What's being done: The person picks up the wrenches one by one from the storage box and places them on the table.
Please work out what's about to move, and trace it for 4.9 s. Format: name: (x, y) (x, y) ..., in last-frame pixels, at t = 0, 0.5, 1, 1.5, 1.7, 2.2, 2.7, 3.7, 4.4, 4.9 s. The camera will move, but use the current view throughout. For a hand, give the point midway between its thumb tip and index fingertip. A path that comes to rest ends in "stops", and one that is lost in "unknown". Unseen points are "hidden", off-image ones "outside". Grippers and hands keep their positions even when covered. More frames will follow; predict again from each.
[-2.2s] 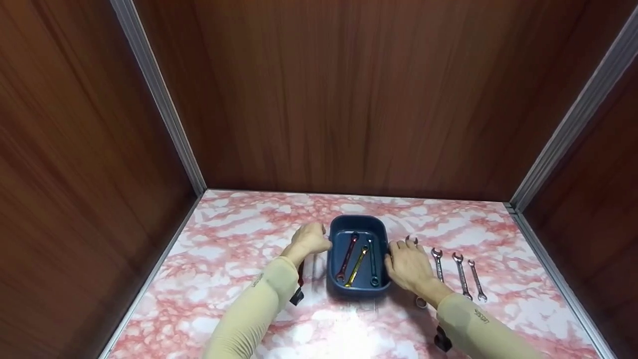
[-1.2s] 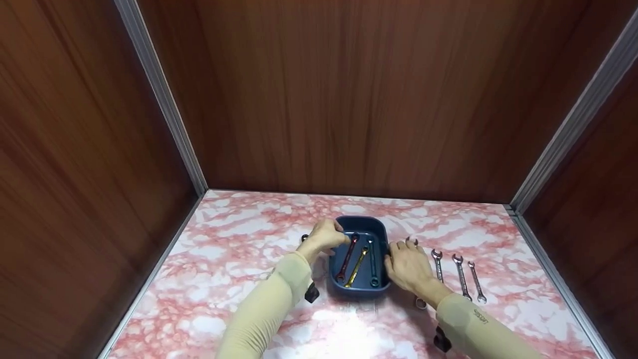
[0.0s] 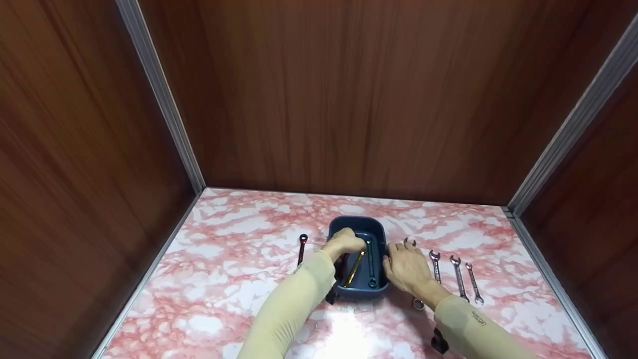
red combination wrench: (344, 259) hidden hidden hidden hidden hidden (352, 263) (354, 247) (342, 242) (334, 240)
left hand: (364, 244) (364, 245) (362, 248) (362, 251) (361, 251) (360, 253) (362, 247) (363, 238) (350, 232) (342, 231)

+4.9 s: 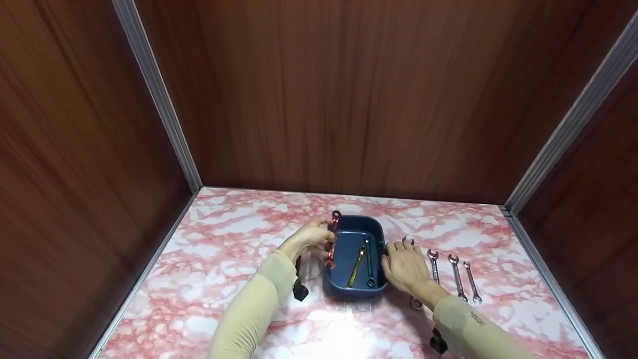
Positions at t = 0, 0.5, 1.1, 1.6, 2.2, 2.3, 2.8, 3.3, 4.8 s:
red combination wrench: (333, 239) (324, 242) (318, 245) (310, 246) (297, 250) (296, 251) (286, 257) (283, 259) (278, 259)
left hand: (340, 230) (332, 232) (325, 236) (317, 237) (304, 241) (303, 242) (294, 247) (289, 250) (285, 251)

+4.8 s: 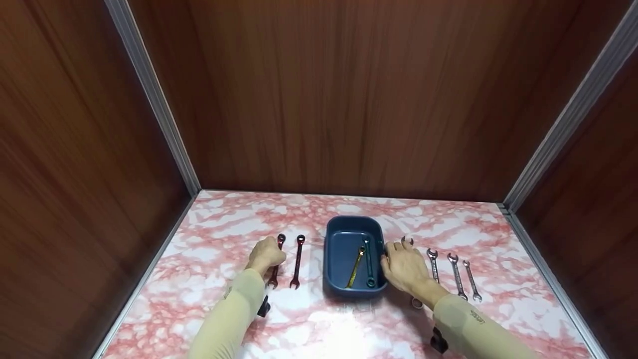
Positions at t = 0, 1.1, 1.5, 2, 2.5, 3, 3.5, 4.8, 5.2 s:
left hand: (284, 253) (283, 253) (286, 250) (298, 245) (307, 242) (320, 237) (335, 238) (362, 250) (362, 257)

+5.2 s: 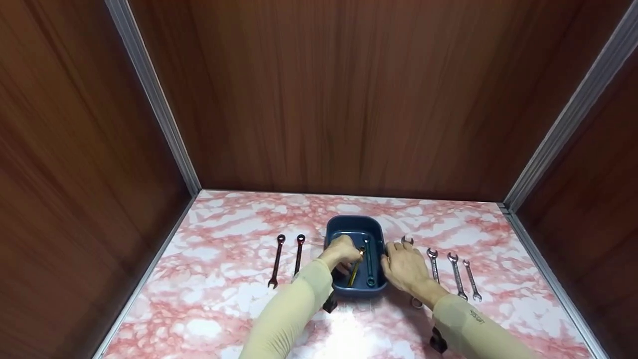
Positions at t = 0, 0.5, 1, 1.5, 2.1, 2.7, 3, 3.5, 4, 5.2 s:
gold combination wrench: (356, 267) (356, 267) (356, 268) (355, 265) (355, 252) (348, 244) (343, 241) (335, 240) (321, 241) (291, 247)
left hand: (362, 257) (363, 259) (364, 259) (361, 258) (363, 244) (355, 235) (350, 232) (341, 231) (328, 231) (297, 237)

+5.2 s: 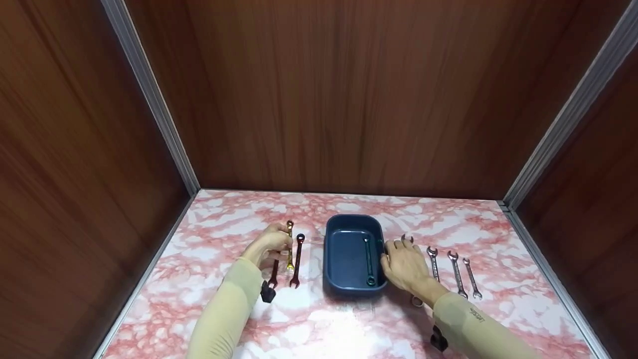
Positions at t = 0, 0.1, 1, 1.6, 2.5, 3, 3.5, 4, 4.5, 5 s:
gold combination wrench: (290, 246) (288, 247) (271, 256) (267, 259) stops
left hand: (297, 237) (295, 238) (278, 248) (272, 251) (267, 253) (268, 252) (279, 243) (290, 235) (305, 227) (319, 224)

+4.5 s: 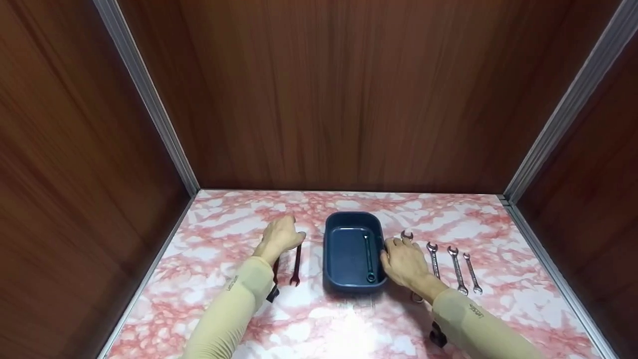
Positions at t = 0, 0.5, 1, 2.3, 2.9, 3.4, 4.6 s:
left hand: (304, 225) (318, 222) (335, 226) (363, 240) (366, 242) (373, 247) (372, 248)

